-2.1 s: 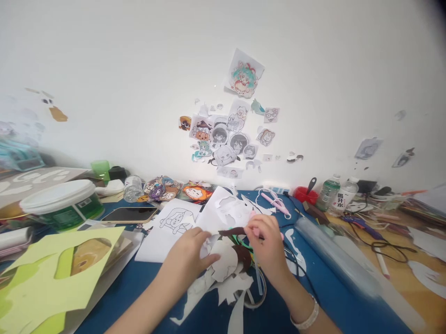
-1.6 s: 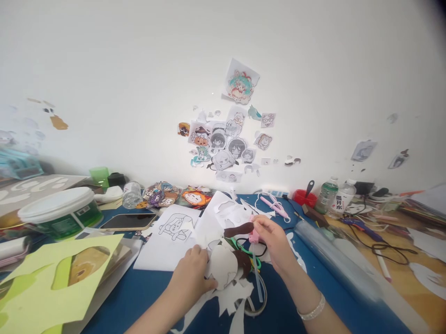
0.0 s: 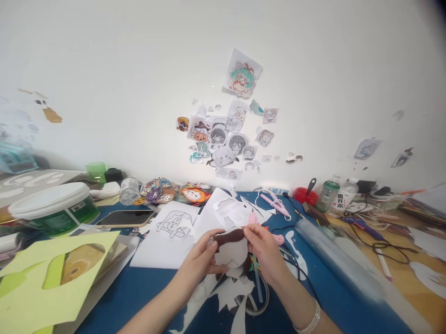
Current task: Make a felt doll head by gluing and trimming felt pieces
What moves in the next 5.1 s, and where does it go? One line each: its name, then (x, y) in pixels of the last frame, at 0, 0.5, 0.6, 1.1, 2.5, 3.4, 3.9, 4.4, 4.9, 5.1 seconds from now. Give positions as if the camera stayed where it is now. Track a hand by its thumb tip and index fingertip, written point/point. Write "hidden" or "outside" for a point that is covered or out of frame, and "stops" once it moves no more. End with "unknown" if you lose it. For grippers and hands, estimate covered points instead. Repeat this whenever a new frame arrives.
brown felt strip: (229, 237) (230, 236) (230, 236) (230, 237) (229, 248) (225, 253) (227, 255) (229, 257) (227, 266) (222, 268)
round white felt face piece: (232, 253) (233, 254) (234, 254) (233, 256) (234, 266) (237, 272) (240, 269) (243, 267) (243, 276) (240, 276)
left hand: (220, 237)/(225, 230) (222, 237)/(226, 232) (223, 237)/(225, 231) (221, 239)/(224, 232) (230, 250)/(230, 255) (231, 258)/(221, 269) (232, 261)/(217, 278) (229, 256)/(224, 279) (231, 261)/(222, 281) (231, 257)/(221, 274)
right hand: (244, 226)/(242, 233) (245, 226)/(245, 234) (245, 227)/(244, 233) (237, 234)/(236, 236) (235, 245)/(240, 248) (232, 249)/(230, 252) (235, 243)/(236, 250) (236, 240)/(236, 247) (232, 247)/(229, 251) (231, 246)/(227, 252)

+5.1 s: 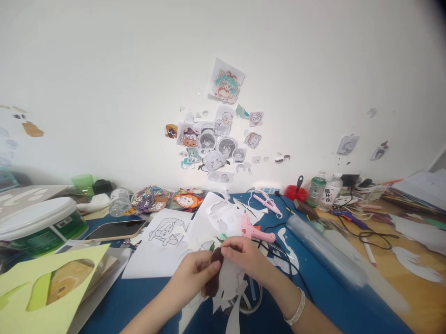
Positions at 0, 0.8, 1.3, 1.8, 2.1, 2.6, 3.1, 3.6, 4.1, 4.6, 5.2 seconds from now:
brown felt strip: (215, 271) (181, 242) (186, 247) (187, 252) stops
round white felt face piece: (231, 276) (195, 234) (201, 240) (200, 257) (200, 250) stops
brown felt hair piece: hidden (231, 263) (232, 265) (231, 261) (228, 267) (235, 270) (235, 270) (235, 270) (230, 265) (220, 251) (215, 248)
long white felt scrap with holes: (191, 307) (191, 307) (191, 307) (191, 307) (191, 307) (196, 298) (223, 249) (233, 246) (233, 256) (225, 273) (230, 270)
jagged white scrap: (226, 301) (226, 301) (226, 301) (226, 301) (226, 301) (226, 301) (226, 301) (226, 301) (225, 285) (225, 267) (227, 264)
left hand: (222, 259)/(214, 278) (186, 224)/(183, 248) (193, 227)/(188, 251) (196, 242)/(193, 248) (195, 242)/(194, 246) (214, 260)/(216, 259) (218, 271)/(231, 267) (219, 268)/(231, 264) (220, 263)/(226, 261) (215, 249)/(212, 245) (224, 257)/(219, 247)
right hand: (222, 248)/(219, 255) (231, 247)/(232, 247) (231, 262)/(233, 254) (228, 268)/(225, 258) (223, 267)/(225, 264) (229, 248)/(226, 252) (231, 247)/(229, 250) (234, 242)/(228, 238) (223, 242)/(220, 238) (224, 243)/(220, 248) (226, 240)/(224, 246)

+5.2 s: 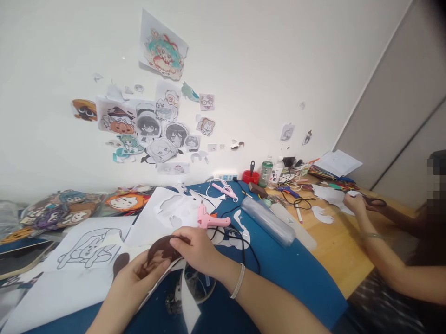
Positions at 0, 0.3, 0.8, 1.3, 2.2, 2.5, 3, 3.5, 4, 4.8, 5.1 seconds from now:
brown felt hair piece: (162, 252) (169, 242) (177, 239) (161, 262) (163, 265) (159, 266) (151, 263) (149, 260) (159, 260) (164, 248) (164, 247)
long white felt scrap with holes: (157, 283) (146, 300) (157, 276) hidden hidden hidden (109, 328) (102, 331) (120, 318) (114, 324) (114, 326)
jagged white scrap: (178, 265) (177, 264) (173, 264) (180, 295) stops
left hand: (172, 260)/(168, 250) (168, 254)/(171, 253) (172, 265)/(176, 264) (166, 258)/(169, 269) (163, 262)/(162, 279) (161, 261)/(164, 273) (152, 257)/(156, 273) (150, 254)/(155, 262) (160, 258)/(163, 267) (152, 250)/(171, 242) (151, 250)/(171, 241)
right hand: (172, 241)/(170, 248) (179, 235)/(176, 242) (184, 230)/(182, 236) (172, 243)/(173, 258) (191, 227)/(187, 238) (172, 247)/(169, 258) (198, 217)/(201, 232) (170, 250)/(167, 259) (177, 245)/(180, 252) (175, 244)/(172, 255) (176, 242)/(174, 253)

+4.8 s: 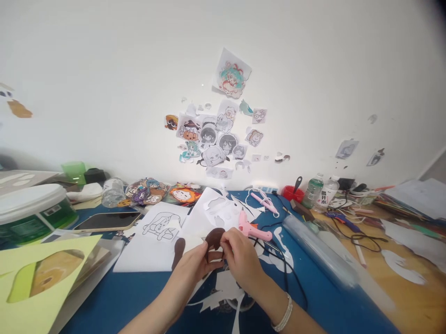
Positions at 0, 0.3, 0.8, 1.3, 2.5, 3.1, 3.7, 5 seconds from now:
brown felt hair piece: (215, 240) (215, 240) (212, 237) (214, 239) (196, 233) (199, 236) (198, 239) (192, 233)
pink hot glue gun: (251, 228) (251, 228) (251, 228) (251, 228) (251, 217) (233, 245) (235, 246) (236, 240)
long white felt scrap with holes: (197, 288) (197, 289) (198, 288) (200, 290) (186, 289) stops
left hand: (210, 238)/(222, 237) (209, 239)/(222, 236) (203, 237)/(215, 233) (207, 240)/(216, 233) (188, 227)/(199, 219) (186, 228)/(207, 222) (185, 227)/(210, 224) (179, 221)/(202, 217)
right hand: (225, 240)/(222, 249) (226, 238)/(223, 247) (227, 236)/(225, 237) (227, 237)/(224, 243) (245, 224)/(240, 225) (231, 247)/(225, 258) (227, 250)/(234, 258) (227, 244)/(234, 252)

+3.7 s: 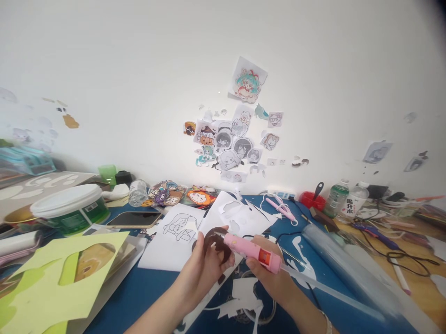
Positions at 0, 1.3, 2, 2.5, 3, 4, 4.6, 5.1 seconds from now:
brown felt hair piece: (217, 241) (211, 235) (207, 230) (206, 228) (202, 226) (216, 239) stops
pink hot glue gun: (254, 252) (256, 246) (259, 244) (254, 246) (253, 248) (256, 248) (252, 259) (252, 260)
left hand: (203, 228)/(227, 227) (199, 223)/(220, 220) (195, 220)/(212, 215) (194, 220)/(206, 209) (190, 218)/(203, 209) (207, 228)/(224, 225) stops
right hand: (246, 255)/(253, 265) (246, 249)/(252, 258) (249, 243)/(256, 259) (244, 248)/(244, 253) (244, 250)/(245, 263) (244, 249)/(244, 257) (242, 264)/(247, 277) (239, 264)/(252, 276)

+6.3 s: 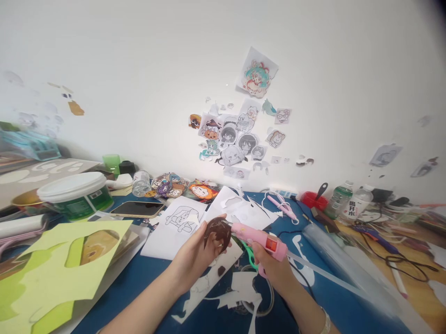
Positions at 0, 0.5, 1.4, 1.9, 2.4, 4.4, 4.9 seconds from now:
brown felt hair piece: (217, 232) (213, 227) (205, 221) (204, 220) (204, 220) (213, 230) (217, 230)
pink hot glue gun: (261, 241) (263, 241) (256, 246) (255, 248) (254, 248) (263, 240) (262, 241)
left hand: (207, 219)/(224, 215) (203, 216)/(219, 210) (195, 212)/(210, 205) (194, 212)/(208, 205) (195, 211)/(208, 205) (205, 217)/(222, 215) (208, 220)/(222, 216)
right hand: (251, 240)/(250, 249) (252, 239)/(251, 255) (245, 247)/(248, 255) (243, 252)/(251, 259) (244, 251)/(252, 260) (252, 239)/(260, 256) (252, 239)/(260, 257)

